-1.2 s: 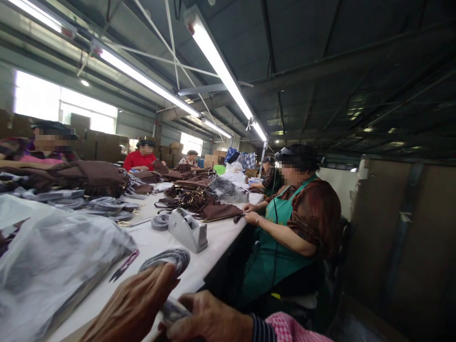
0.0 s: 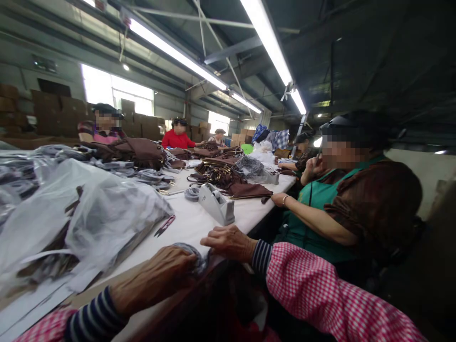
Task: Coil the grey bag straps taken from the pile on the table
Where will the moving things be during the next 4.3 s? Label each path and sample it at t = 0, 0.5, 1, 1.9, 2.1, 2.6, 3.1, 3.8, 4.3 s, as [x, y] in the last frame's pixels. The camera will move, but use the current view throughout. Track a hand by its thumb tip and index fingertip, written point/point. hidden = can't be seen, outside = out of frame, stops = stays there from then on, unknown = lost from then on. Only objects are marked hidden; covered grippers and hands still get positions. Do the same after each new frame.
grey plastic-wrapped bag strap: [191, 256] [191, 255] [181, 250] [185, 245] [185, 247] [183, 249] stops
left hand: [188, 280]/[192, 275] [175, 268]/[192, 265] unknown
right hand: [206, 254]/[204, 247] [201, 253]/[199, 252] [199, 257]/[190, 256] [188, 255]/[180, 250] [191, 261]/[181, 250] [189, 255]/[182, 253] [201, 251]/[203, 252] [182, 255]/[180, 244] [184, 260]/[177, 251]

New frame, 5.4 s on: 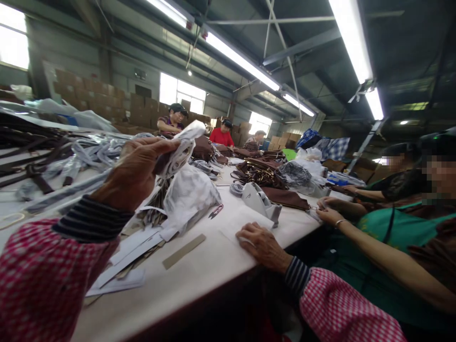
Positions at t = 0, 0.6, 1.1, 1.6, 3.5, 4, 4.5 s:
grey plastic-wrapped bag strap: [178, 152] [205, 176] [204, 174] [203, 173] [227, 230] [225, 236] [224, 232]
brown paper strip: [184, 251] [182, 256] [203, 230] [225, 203] [229, 245] [230, 245] [226, 234]
left hand: [189, 144]/[183, 146] [216, 168]/[210, 176] unknown
right hand: [239, 243]/[235, 242] [194, 251]/[187, 243] unknown

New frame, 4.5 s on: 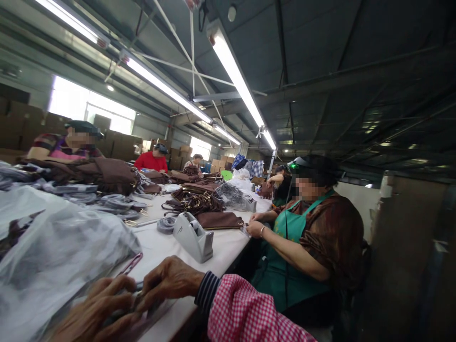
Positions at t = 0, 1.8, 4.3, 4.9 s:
grey plastic-wrapped bag strap: [132, 299] [135, 290] hidden [143, 240]
brown paper strip: [137, 300] [135, 293] hidden [136, 249]
right hand: [135, 318]/[145, 299] [143, 288]/[144, 295] [209, 221]/[209, 225] [210, 239]/[213, 245]

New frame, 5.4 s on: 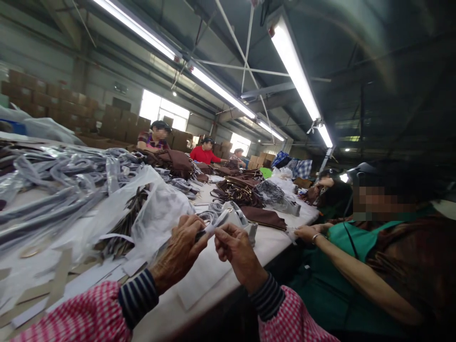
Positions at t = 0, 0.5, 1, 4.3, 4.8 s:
grey plastic-wrapped bag strap: [219, 219] [209, 217] [212, 230] hidden hidden
right hand: [216, 228]/[219, 237] [207, 226]/[215, 238] [212, 236]/[216, 251] unknown

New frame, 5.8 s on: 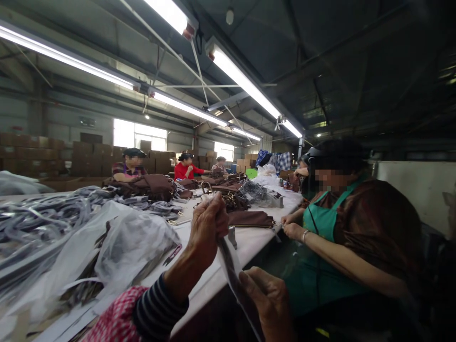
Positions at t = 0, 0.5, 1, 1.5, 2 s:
grey plastic-wrapped bag strap: [232, 266] [240, 256] [231, 245] [232, 260] [218, 270]
left hand: [229, 191]/[221, 212] [246, 184]/[235, 208] [212, 189]/[214, 202] [206, 231]/[214, 244] [207, 279]/[209, 301]
right hand: [241, 270]/[241, 293] [242, 244]/[243, 264] [250, 244]/[256, 265] [253, 250]/[259, 265] [233, 271]/[230, 255]

